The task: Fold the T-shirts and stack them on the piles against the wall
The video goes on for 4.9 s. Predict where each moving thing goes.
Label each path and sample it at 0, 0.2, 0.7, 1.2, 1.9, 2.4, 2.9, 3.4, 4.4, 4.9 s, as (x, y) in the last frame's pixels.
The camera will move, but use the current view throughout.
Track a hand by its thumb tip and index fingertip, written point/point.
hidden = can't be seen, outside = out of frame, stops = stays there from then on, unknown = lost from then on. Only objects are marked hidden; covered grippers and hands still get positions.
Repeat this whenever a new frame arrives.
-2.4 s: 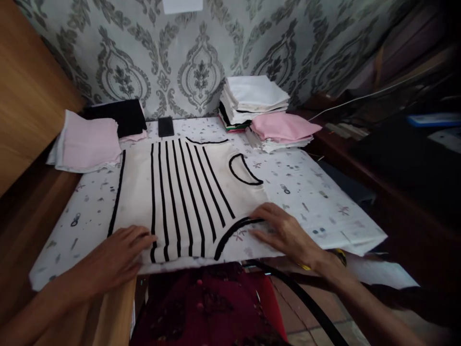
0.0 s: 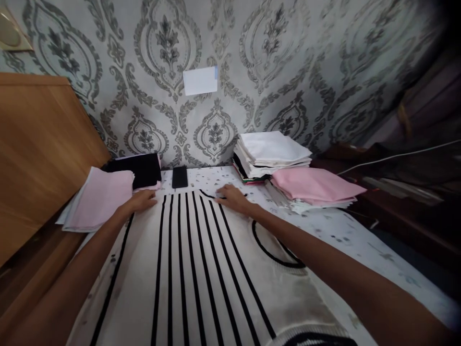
white sleeveless top with black stripes: (198, 264) (197, 265) (198, 266) (196, 292) (197, 283) (205, 275) (207, 282) (190, 304) (190, 297) (191, 302)
left hand: (156, 200)/(154, 200) (155, 198)/(154, 199) (150, 202)/(153, 202) (139, 243)/(143, 244) (143, 251)/(149, 244) (189, 244)/(192, 245) (196, 256)/(198, 257) (142, 261)/(151, 257) (154, 245)/(150, 226) (135, 265)/(133, 242)
right hand: (215, 199)/(217, 193) (196, 197)/(199, 190) (216, 204)/(217, 201) (243, 215)/(234, 211) (264, 212)/(254, 208) (263, 211)/(256, 208) (272, 217)/(262, 215) (213, 269)/(204, 262) (213, 235)/(214, 218) (263, 238)/(258, 220)

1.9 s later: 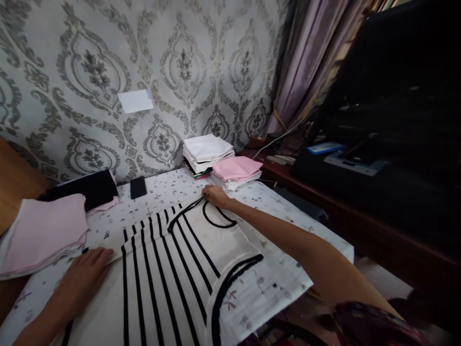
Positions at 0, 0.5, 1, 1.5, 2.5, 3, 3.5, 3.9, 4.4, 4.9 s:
white sleeveless top with black stripes: (164, 269) (170, 259) (171, 262) (158, 284) (160, 283) (160, 283) (156, 287) (158, 285) (157, 259) (153, 259)
left hand: (106, 261)/(113, 254) (150, 238)/(155, 239) (157, 244)/(160, 246) (106, 269)/(115, 263) (118, 253)/(111, 239) (99, 275)/(93, 258) unknown
right hand: (208, 196)/(202, 195) (208, 195)/(203, 194) (214, 197)/(208, 198) (172, 249)/(165, 247) (172, 224)/(172, 212) (207, 213)/(204, 202) (231, 344)/(210, 320) (201, 323)/(199, 331) (177, 247)/(180, 246) (175, 242)/(178, 244)

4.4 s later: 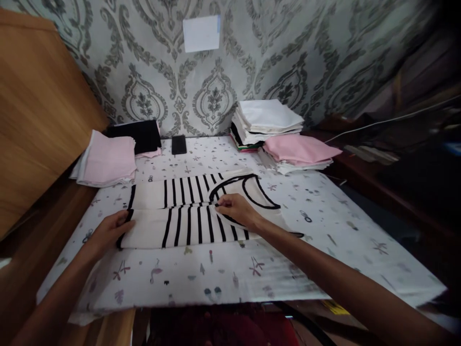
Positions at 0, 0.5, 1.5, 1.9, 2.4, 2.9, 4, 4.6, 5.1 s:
white sleeveless top with black stripes: (196, 211) (192, 210) (196, 210) (201, 208) (204, 206) (199, 206) (188, 209) (198, 209) (203, 210)
left hand: (139, 220)/(130, 224) (132, 224)/(122, 229) (165, 219)/(166, 214) (181, 216)/(182, 210) (181, 216)/(182, 209) (181, 213)/(183, 208) (127, 214)/(126, 198) (173, 203)/(176, 186) (252, 168)/(258, 170)
right hand: (215, 208)/(218, 209) (213, 203)/(216, 206) (262, 194)/(265, 207) (282, 209)/(282, 207) (286, 207)/(281, 199) (280, 207)/(275, 202) (190, 218)/(188, 197) (234, 207)/(227, 193) (290, 218)/(292, 218)

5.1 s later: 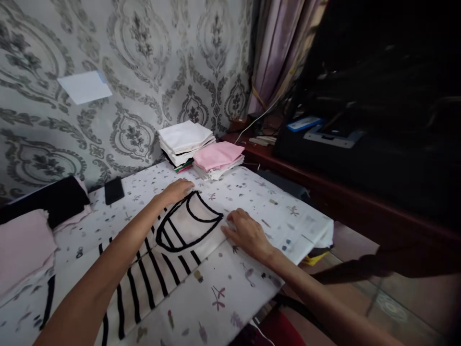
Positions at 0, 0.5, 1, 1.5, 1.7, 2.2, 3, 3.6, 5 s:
white sleeveless top with black stripes: (148, 261) (145, 262) (113, 280) (112, 286) (110, 287) (111, 288) (123, 280) (113, 286) (109, 287)
left hand: (186, 190)/(194, 188) (172, 190)/(178, 189) (108, 229)/(116, 232) (101, 248)/(116, 244) (94, 250)/(110, 242) (126, 253)/(124, 233) (155, 208)/(155, 208) (161, 235)/(160, 217) (138, 253)/(122, 238)
right hand: (227, 225)/(229, 223) (209, 229)/(212, 229) (146, 294)/(135, 309) (129, 312)/(120, 324) (128, 319)/(122, 327) (157, 290)/(147, 283) (186, 272)/(177, 278) (160, 290)/(154, 267) (127, 264)/(129, 247)

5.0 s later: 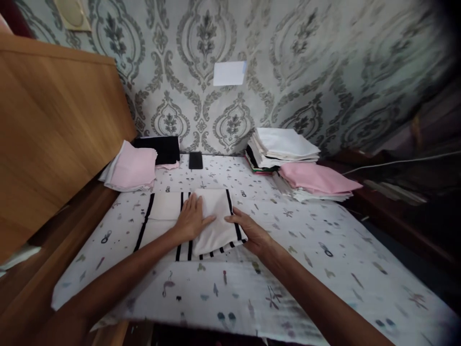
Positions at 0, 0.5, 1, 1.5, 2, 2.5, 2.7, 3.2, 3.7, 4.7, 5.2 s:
white sleeveless top with black stripes: (191, 223) (162, 219) (153, 217) (155, 220) (159, 219) (155, 219) (158, 222) (154, 225) (155, 220) (180, 236) (201, 231)
left hand: (214, 215)/(200, 197) (154, 182)/(169, 194) (148, 203)/(150, 199) (174, 204)/(182, 195) (186, 201)/(189, 188) (185, 259)/(192, 232) (150, 224)/(151, 210) (137, 235)/(138, 222) (157, 246)/(158, 249) (170, 205)/(173, 203) (185, 205)/(182, 207)
right hand: (222, 217)/(217, 207) (150, 222)/(153, 201) (128, 229)/(130, 213) (133, 274)/(132, 243) (139, 263)/(132, 252) (183, 212)/(180, 208) (184, 225)/(185, 216) (171, 255)/(181, 224) (174, 254)/(178, 225) (192, 242)/(193, 228) (226, 247)/(219, 225)

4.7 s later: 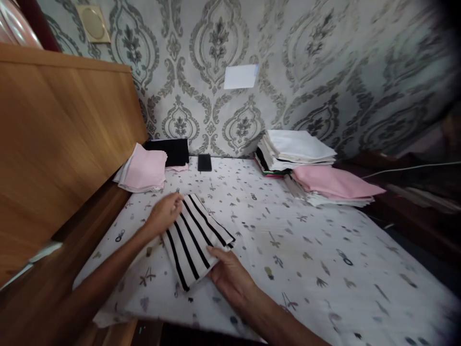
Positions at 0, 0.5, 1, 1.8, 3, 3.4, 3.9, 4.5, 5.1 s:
white sleeveless top with black stripes: (196, 237) (209, 232) (290, 213) (311, 134) (312, 139) (305, 140) stops
pale pink T-shirt with black print: (145, 168) (145, 168) (145, 168) (145, 168) (139, 170) (143, 168) (231, 197) (267, 243) (286, 217)
left hand: (184, 206)/(186, 205) (198, 207)/(194, 209) (262, 192)/(247, 181) (290, 132)/(285, 125) (173, 172)/(173, 169) (164, 170)/(162, 172) (215, 225)/(215, 220) (227, 199)/(228, 197) (191, 144)/(179, 149)
right hand: (207, 244)/(206, 230) (241, 250)/(232, 228) (339, 229)/(322, 210) (340, 134)/(343, 122) (295, 138)/(292, 136) (263, 172)/(254, 167) (237, 213)/(225, 202) (366, 226)/(327, 215) unknown

